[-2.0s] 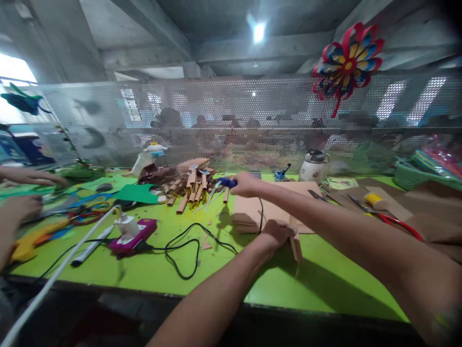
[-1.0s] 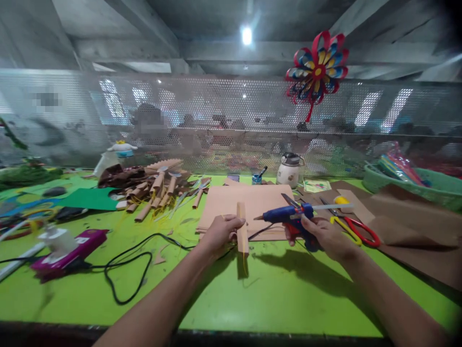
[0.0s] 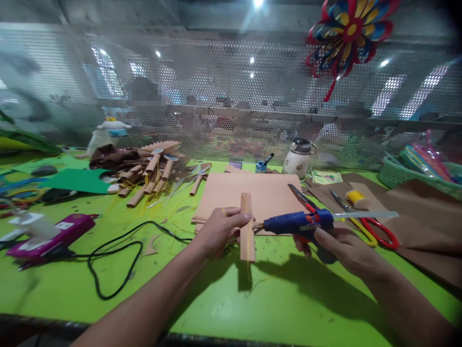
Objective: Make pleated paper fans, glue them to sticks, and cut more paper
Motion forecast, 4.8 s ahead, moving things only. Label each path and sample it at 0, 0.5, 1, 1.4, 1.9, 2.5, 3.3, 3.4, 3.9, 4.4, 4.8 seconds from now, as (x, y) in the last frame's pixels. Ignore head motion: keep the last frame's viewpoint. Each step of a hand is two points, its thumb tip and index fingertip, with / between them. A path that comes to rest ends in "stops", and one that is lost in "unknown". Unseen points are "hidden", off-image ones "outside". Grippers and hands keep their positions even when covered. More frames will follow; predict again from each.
blue hot glue gun: (305, 223) (304, 224) (303, 227) (303, 230) (303, 224) (301, 230) (300, 228) (299, 231) (300, 226) (301, 226) (300, 238)
left hand: (256, 217)/(254, 224) (257, 220)/(254, 226) (256, 219)/(251, 228) (256, 220)/(253, 228) (257, 222)/(254, 231) (257, 223)/(250, 231) (257, 224)/(252, 232) (258, 224)/(251, 233) (258, 226)/(252, 233) (258, 226)/(251, 236) (257, 226)/(248, 236)
right hand: (310, 232)/(303, 254) (310, 235)/(297, 249) (309, 238)/(302, 257) (309, 241)/(304, 258) (309, 235)/(303, 253) (309, 241)/(306, 259) (307, 238)/(308, 257) (307, 241)/(309, 260) (306, 238)/(310, 255) (306, 238)/(309, 255) (310, 249)/(313, 266)

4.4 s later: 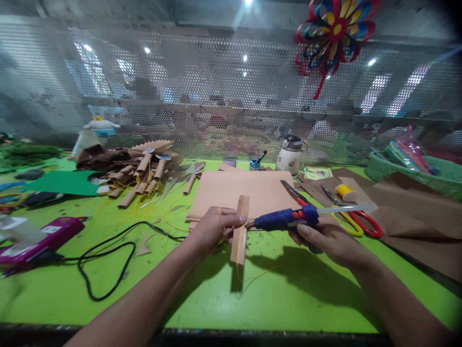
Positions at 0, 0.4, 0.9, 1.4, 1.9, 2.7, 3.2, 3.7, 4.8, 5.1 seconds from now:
blue hot glue gun: (291, 220) (290, 231) (290, 235) (288, 238) (292, 224) (289, 224) (288, 225) (289, 227) (292, 230) (292, 230)
right hand: (296, 230)/(299, 246) (299, 240)/(303, 257) (299, 245)/(303, 260) (297, 247)/(296, 260) (299, 232)/(297, 250) (294, 230)/(288, 244) (294, 232)/(287, 247) (296, 235)/(289, 250) (300, 241)/(295, 256) (300, 241)/(295, 256)

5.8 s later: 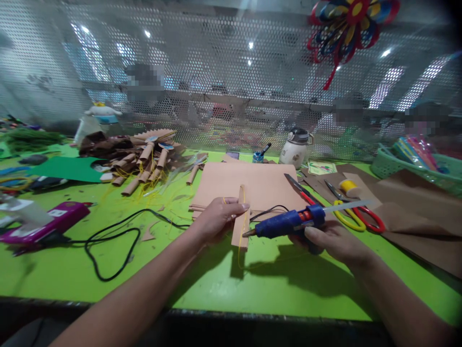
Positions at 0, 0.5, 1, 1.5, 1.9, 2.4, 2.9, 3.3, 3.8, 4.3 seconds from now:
blue hot glue gun: (295, 223) (294, 226) (298, 224) (300, 220) (295, 223) (306, 192) (284, 199) (269, 204) (265, 197) (265, 197)
folded brown pleated paper fan with yellow string: (241, 218) (241, 217) (241, 216) (242, 216) (242, 218) (243, 215) (244, 215) (240, 206) (233, 194) (234, 195)
left hand: (255, 209)/(249, 214) (254, 209)/(248, 215) (254, 209)/(250, 215) (255, 208)/(251, 213) (255, 209)/(252, 213) (256, 208)/(251, 210) (255, 209)/(252, 212) (249, 200)/(245, 205) (236, 187)/(236, 189) (236, 188)/(234, 187)
right hand: (303, 233)/(296, 246) (305, 237)/(299, 249) (307, 236)/(301, 248) (310, 230)/(300, 243) (306, 232)/(296, 243) (310, 198)/(297, 205) (280, 209)/(281, 201) (281, 215)/(273, 201) (261, 212)/(257, 210) (252, 220)/(249, 221)

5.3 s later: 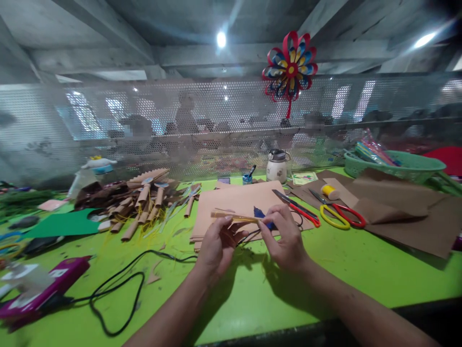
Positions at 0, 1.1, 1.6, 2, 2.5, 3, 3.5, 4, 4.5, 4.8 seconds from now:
folded brown pleated paper fan with yellow string: (235, 217) (239, 218) (240, 219) (239, 218) (237, 219) (241, 213) (250, 206) (248, 207) (251, 201) (250, 203)
left hand: (234, 217)/(233, 214) (234, 219)/(235, 216) (234, 219)/(234, 217) (232, 209)/(237, 211) (231, 208)/(235, 213) (222, 204)/(224, 196) (242, 219)/(224, 202) (215, 211)/(220, 204) (219, 214)/(225, 207) (210, 219)/(213, 204)
right hand: (264, 223)/(265, 228) (262, 221)/(267, 223) (262, 220)/(264, 210) (260, 220)/(260, 220) (256, 225)/(255, 221) (263, 219)/(261, 206) (269, 213)/(267, 202) (270, 213)/(267, 205) (273, 209)/(270, 201) (273, 211)/(269, 201)

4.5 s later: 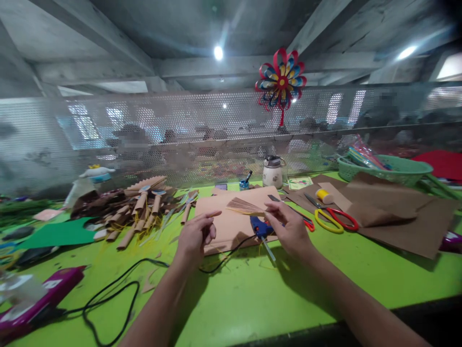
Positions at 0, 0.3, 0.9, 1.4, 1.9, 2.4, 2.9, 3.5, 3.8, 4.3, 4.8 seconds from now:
folded brown pleated paper fan with yellow string: (246, 207) (245, 208) (241, 233) (243, 235) (244, 237) (244, 240) (244, 241) (245, 244) (245, 245) (249, 245) (248, 242)
left hand: (214, 221)/(220, 214) (206, 226)/(209, 211) (251, 242)/(250, 225) (245, 237)/(246, 235) (244, 238)/(245, 239) (251, 242)/(249, 243) (246, 241)/(242, 245) (243, 244)/(243, 247) (250, 246)/(247, 248) (252, 249)/(248, 250) (249, 240)/(247, 228)
right hand: (267, 215)/(264, 207) (267, 216)/(263, 207) (255, 234)/(250, 226) (256, 234)/(252, 228) (256, 235)/(251, 230) (252, 239)/(248, 232) (255, 239)/(249, 231) (256, 243)/(248, 232) (251, 246)/(248, 241) (251, 249)/(248, 244) (252, 242)/(254, 246)

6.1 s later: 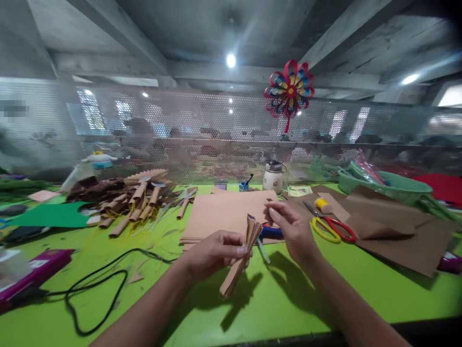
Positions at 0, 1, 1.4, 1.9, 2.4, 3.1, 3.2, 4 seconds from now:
blue hot glue gun: (263, 231) (263, 231) (263, 231) (252, 228) (274, 191) (267, 196) stops
folded brown pleated paper fan with yellow string: (241, 256) (233, 227) (227, 223) (228, 223) (231, 226) (235, 230) stops
left hand: (249, 253)/(250, 256) (234, 224)/(240, 223) (229, 221)/(232, 219) (231, 222)/(234, 221) (235, 225)/(238, 224) (239, 226)/(240, 230) stops
right hand: (269, 214)/(264, 211) (264, 216)/(264, 223) (262, 219)/(260, 224) (259, 239)/(258, 232) (276, 210)/(268, 216) (270, 215)/(269, 227) (270, 215)/(270, 227) (271, 215)/(274, 230)

